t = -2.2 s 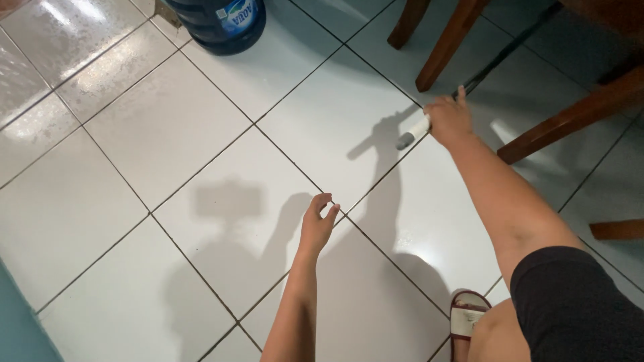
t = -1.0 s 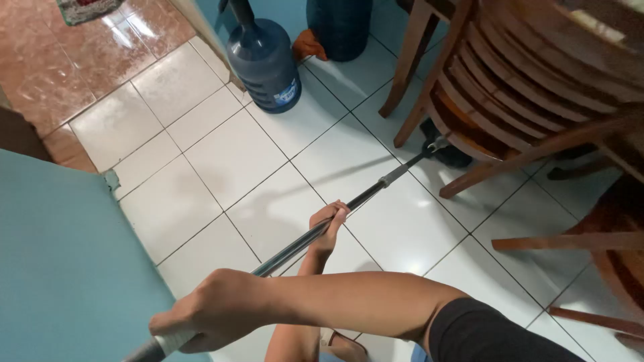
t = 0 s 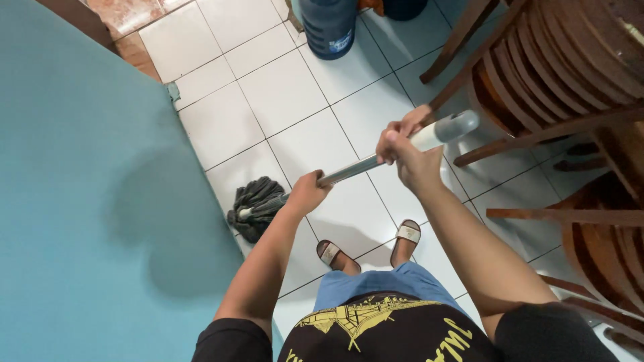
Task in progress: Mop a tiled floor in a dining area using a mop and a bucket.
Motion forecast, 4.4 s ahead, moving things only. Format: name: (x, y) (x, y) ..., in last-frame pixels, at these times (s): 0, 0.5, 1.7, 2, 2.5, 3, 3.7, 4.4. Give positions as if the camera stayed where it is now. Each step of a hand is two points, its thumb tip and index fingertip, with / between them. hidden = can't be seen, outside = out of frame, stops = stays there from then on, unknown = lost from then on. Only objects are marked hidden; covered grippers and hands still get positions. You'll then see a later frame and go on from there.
string mop with metal handle: (340, 175) (335, 173) (393, 160) (328, 192) (375, 168) (405, 178) (423, 164) (418, 160)
left hand: (331, 186)/(324, 183) (322, 179)/(323, 173) (390, 169)/(388, 166) (329, 198)/(326, 196) (368, 182)/(371, 171) (424, 188)/(420, 174) (408, 178)/(396, 176) (383, 198)/(386, 185)
right hand: (389, 132)/(407, 132) (419, 136)/(417, 152) (511, 81)/(504, 104) (370, 139)/(384, 151) (438, 80)/(451, 102) (335, 173)/(361, 180) (321, 189)/(334, 184) (356, 174)/(368, 173)

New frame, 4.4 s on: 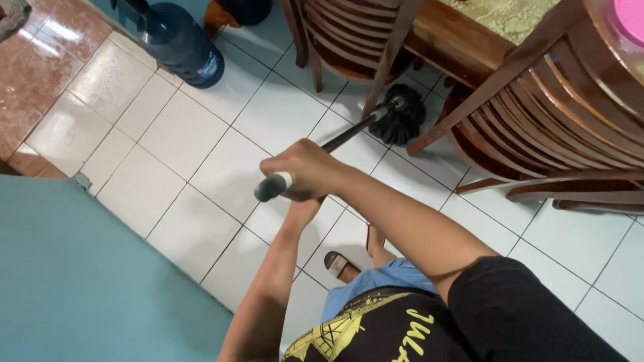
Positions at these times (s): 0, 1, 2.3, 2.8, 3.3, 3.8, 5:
string mop with metal handle: (335, 143) (238, 235) (335, 186) (344, 176) (299, 182) (233, 235) (331, 133)
left hand: (329, 189)/(326, 175) (202, 243)/(212, 259) (329, 213)/(319, 203) (329, 230)/(321, 214) (310, 162)/(302, 173) (246, 228)/(244, 225) (352, 131)/(351, 132)
right hand: (270, 192)/(279, 186) outside (267, 273)/(263, 262) (294, 245)/(291, 239) (142, 256)/(155, 233) (221, 221)/(243, 220) (317, 56)/(347, 82)

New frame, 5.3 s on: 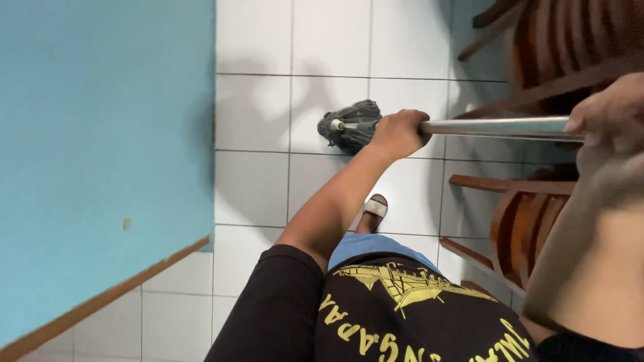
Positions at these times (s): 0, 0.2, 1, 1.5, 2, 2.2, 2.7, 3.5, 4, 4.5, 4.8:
string mop with metal handle: (438, 127) (367, 132) (273, 155) (316, 109) (296, 54) (263, 52) (239, 93) (281, 120) (314, 150) (428, 147) (544, 186)
left hand: (429, 133)/(428, 127) (360, 129)/(357, 127) (277, 152)/(272, 164) (322, 114)/(330, 96) (342, 74)/(341, 64) (311, 65)/(306, 57) (314, 55)/(304, 71) (291, 125)/(291, 132) (311, 157)/(309, 141) (399, 141)/(419, 137) (505, 176)/(517, 175)

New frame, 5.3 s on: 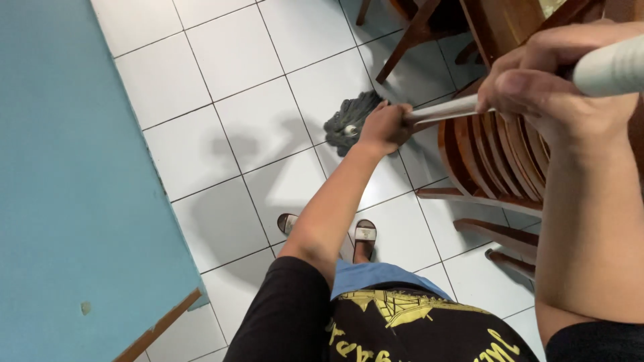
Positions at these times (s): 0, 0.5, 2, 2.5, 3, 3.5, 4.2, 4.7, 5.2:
string mop with metal handle: (423, 116) (252, 193) (287, 190) (274, 189) (356, 147) (310, 160) (282, 178) (325, 141) (324, 154)
left hand: (411, 125)/(409, 120) (255, 192)/(248, 192) (291, 190)/(292, 186) (276, 191)/(281, 185) (373, 151)/(373, 140) (323, 161)/(322, 158) (282, 181)/(291, 172) (351, 134)/(352, 128) (331, 160)/(330, 158)
right hand: (494, 69)/(510, 96) (274, 186)/(277, 188) (305, 175)/(334, 181) (302, 173)/(320, 185) (341, 125)/(366, 158) (315, 108)/(346, 134) (300, 141)/(317, 155) (314, 140)/(316, 134) (307, 118)/(343, 129)

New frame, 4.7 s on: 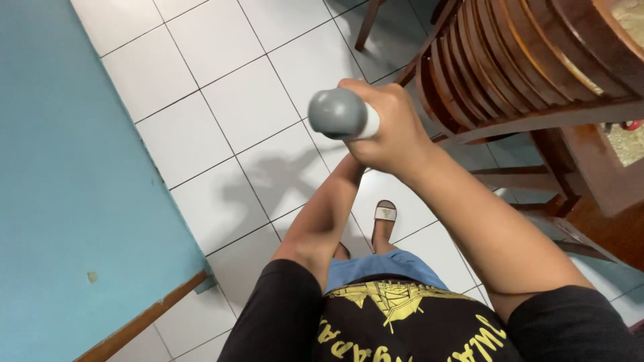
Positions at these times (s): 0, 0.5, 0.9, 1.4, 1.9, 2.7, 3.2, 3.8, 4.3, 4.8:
string mop with metal handle: (350, 121) (352, 135) (285, 169) (365, 138) (377, 176) (366, 188) (341, 180) (409, 104) (364, 169) (368, 182)
left hand: (371, 113)/(373, 107) (353, 142)/(351, 140) (283, 170)/(279, 170) (358, 142)/(363, 138) (399, 159)/(393, 163) (383, 162)/(378, 170) (353, 149)/(346, 171) (411, 106)/(392, 124) (376, 157)/(359, 170) (383, 164)/(375, 175)
right hand: (350, 117)/(353, 110) (348, 91)/(390, 101) (309, 152)/(329, 158) (388, 85)/(414, 100) (312, 235)/(343, 224) (295, 268)/(313, 254) (258, 275)/(265, 249) (427, 19)/(423, 31) (278, 228)/(306, 215) (288, 249)/(281, 245)

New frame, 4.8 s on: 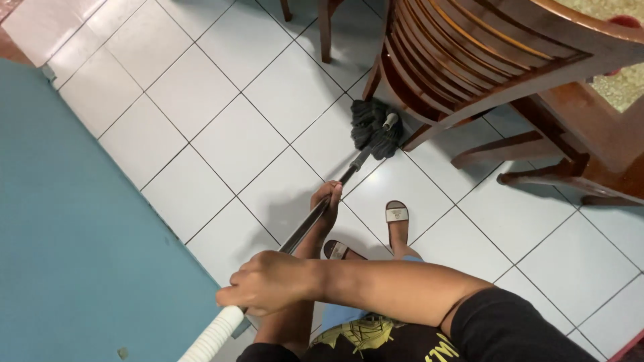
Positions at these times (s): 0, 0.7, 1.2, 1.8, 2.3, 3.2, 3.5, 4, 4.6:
string mop with metal handle: (317, 212) (305, 184) (270, 193) (350, 154) (256, 178) (260, 181) (314, 153) (274, 197) (214, 210)
left hand: (341, 186)/(338, 198) (333, 168)/(333, 170) (292, 194)/(281, 181) (289, 239)/(288, 235) (301, 211)/(281, 196) (297, 200)/(267, 178) (296, 210)/(283, 198) (313, 206)/(287, 186) (242, 204)/(239, 211)
right hand: (238, 299)/(227, 298) (237, 252)/(231, 249) (170, 265)/(162, 263) (301, 206)/(302, 205) (146, 234)/(147, 223) (145, 236)/(159, 220) (257, 179)/(261, 176) (206, 251)/(210, 247) (164, 197)/(184, 201)

